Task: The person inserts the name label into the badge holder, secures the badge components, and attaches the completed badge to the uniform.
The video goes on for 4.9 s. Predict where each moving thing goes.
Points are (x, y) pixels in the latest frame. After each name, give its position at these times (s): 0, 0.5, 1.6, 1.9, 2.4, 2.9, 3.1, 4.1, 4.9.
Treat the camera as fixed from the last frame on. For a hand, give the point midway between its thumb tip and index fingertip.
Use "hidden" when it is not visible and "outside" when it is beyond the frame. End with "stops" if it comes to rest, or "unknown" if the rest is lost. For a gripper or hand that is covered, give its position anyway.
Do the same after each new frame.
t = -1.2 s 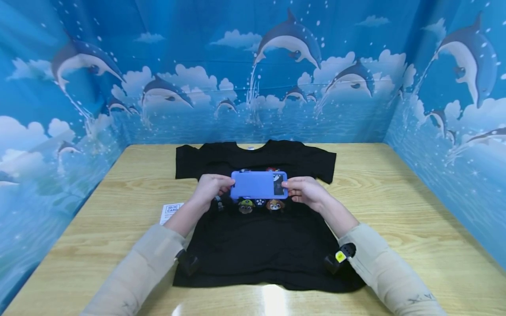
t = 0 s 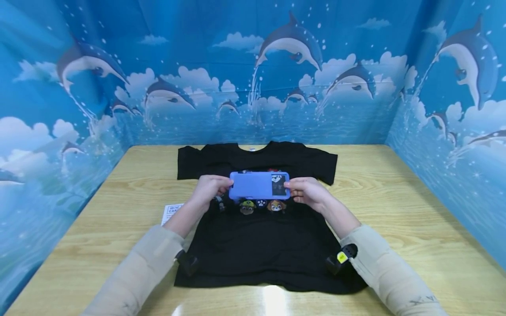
solid blue badge back plate: (251, 185) (250, 185) (247, 186) (247, 186) (247, 186) (246, 186) (245, 186) (233, 177) (220, 179)
blue badge frame with clear window: (267, 185) (268, 185) (273, 186) (273, 186) (275, 186) (277, 186) (278, 187) (284, 186) (284, 188)
left hand: (231, 181) (231, 182) (229, 183) (228, 183) (228, 183) (227, 183) (226, 183) (215, 175) (203, 176)
right hand: (283, 185) (284, 185) (290, 186) (291, 186) (292, 186) (293, 186) (295, 186) (301, 187) (299, 189)

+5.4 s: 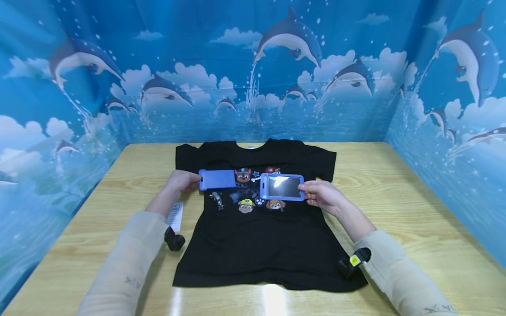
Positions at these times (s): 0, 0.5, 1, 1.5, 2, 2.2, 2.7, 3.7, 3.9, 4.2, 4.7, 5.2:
left hand: (199, 178) (196, 178) (193, 176) (185, 183) (179, 193) (176, 199) (171, 209) (169, 214) (170, 213) (171, 210) (174, 207) (171, 204)

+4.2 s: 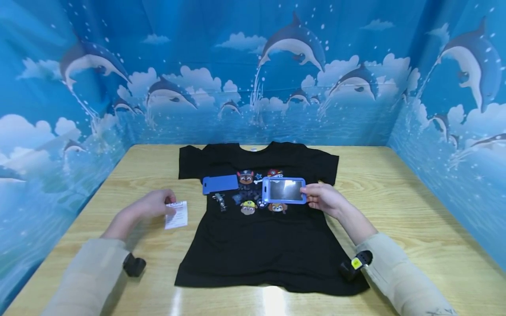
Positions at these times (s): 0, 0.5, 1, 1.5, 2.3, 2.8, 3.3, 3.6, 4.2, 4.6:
white printed name label: (176, 215) (178, 213) (178, 215) (178, 210) (184, 196) (195, 193) (208, 185) (217, 182) (228, 179) (237, 182)
left hand: (174, 210) (176, 207) (174, 205) (170, 197) (170, 186) (181, 186) (193, 181) (201, 180) (213, 177) (221, 179)

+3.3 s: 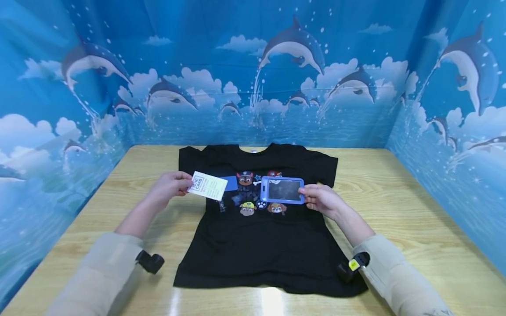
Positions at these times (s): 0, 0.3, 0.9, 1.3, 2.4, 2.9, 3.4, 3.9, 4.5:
blue badge frame with clear window: (282, 190) (279, 187) (277, 187) (275, 187) (274, 187) (273, 187) stops
white printed name label: (208, 185) (216, 183) (228, 180) (236, 183) (250, 186) (251, 186) (258, 186) (262, 187) (266, 188)
left hand: (192, 182) (200, 181) (213, 178) (221, 179) (235, 183) (237, 185) (243, 187) (247, 189) (250, 189)
right hand: (299, 190) (297, 188) (294, 187) (293, 188) (292, 188) (290, 188) (288, 187) stops

